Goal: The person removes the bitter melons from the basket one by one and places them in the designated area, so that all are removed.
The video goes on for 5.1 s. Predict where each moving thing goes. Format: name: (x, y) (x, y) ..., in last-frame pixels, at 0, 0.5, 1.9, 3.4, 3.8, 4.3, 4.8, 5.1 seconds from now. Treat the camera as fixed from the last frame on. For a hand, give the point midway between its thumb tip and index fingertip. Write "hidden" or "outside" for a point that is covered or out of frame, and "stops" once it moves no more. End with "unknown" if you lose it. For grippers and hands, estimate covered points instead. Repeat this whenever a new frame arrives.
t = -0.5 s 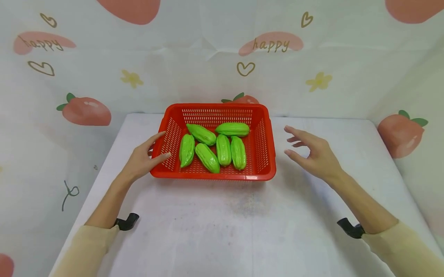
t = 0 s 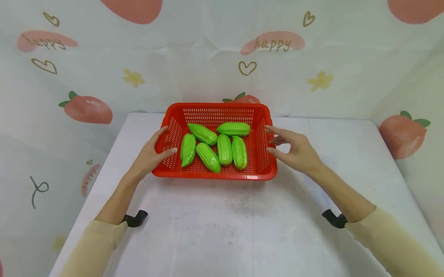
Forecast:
green bitter melon: (239, 152) (239, 152) (239, 152) (236, 149) (233, 145) (236, 138) (247, 130) (255, 127)
right hand: (265, 140) (249, 139) (231, 143) (228, 145) (223, 141) (228, 133) (240, 125) (249, 121)

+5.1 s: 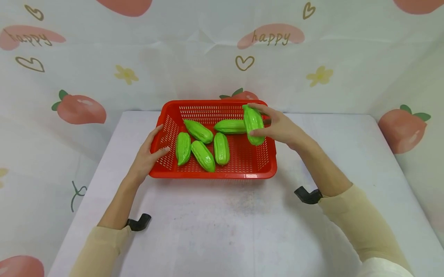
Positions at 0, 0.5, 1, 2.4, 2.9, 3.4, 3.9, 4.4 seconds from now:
green bitter melon: (254, 125) (263, 123) (276, 118) (300, 117) (301, 121) (302, 123) stops
right hand: (247, 119) (258, 116) (271, 111) (300, 110) (301, 114) (302, 117) stops

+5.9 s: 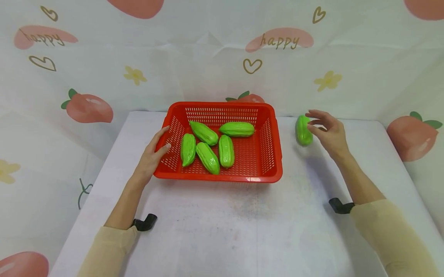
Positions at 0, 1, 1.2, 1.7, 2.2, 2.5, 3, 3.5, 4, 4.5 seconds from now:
right hand: (308, 119) (277, 115) (272, 113) (256, 113) (244, 115) (239, 117) (231, 117) (233, 120) (229, 129) (228, 127)

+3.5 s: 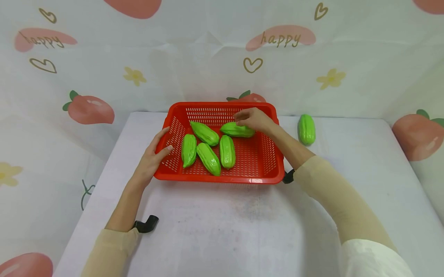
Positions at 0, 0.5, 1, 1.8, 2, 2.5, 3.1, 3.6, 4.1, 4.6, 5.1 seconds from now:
green bitter melon: (237, 130) (235, 132) (235, 132) (233, 121) (234, 120) (240, 118) (261, 115) (276, 118) (296, 118) (311, 119) (321, 120)
right hand: (234, 121) (230, 129) (229, 127) (228, 117) (229, 117) (236, 114) (258, 110) (274, 112) (295, 112) (311, 114) (323, 114)

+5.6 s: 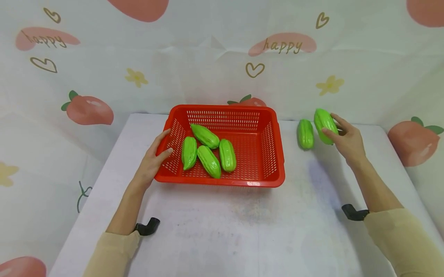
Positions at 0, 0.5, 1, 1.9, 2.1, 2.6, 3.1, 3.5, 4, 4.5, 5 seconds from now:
green bitter melon: (325, 126) (324, 132) (322, 136) stops
right hand: (328, 120) (326, 126) (326, 129) (326, 127) (328, 124) (321, 124) (311, 128) (299, 133) (285, 137) (268, 140) (253, 144)

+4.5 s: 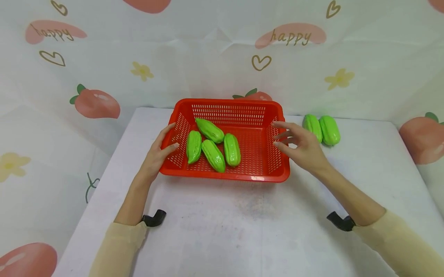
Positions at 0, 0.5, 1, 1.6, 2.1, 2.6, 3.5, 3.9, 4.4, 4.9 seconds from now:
green bitter melon: (232, 150) (232, 150) (232, 150) (232, 150) (232, 150) (231, 150) (233, 146) (235, 141) (235, 134) (241, 134)
right hand: (273, 134) (257, 138) (246, 138) (236, 142) (232, 147) (227, 149) (228, 146) (230, 139) (232, 131) (238, 133)

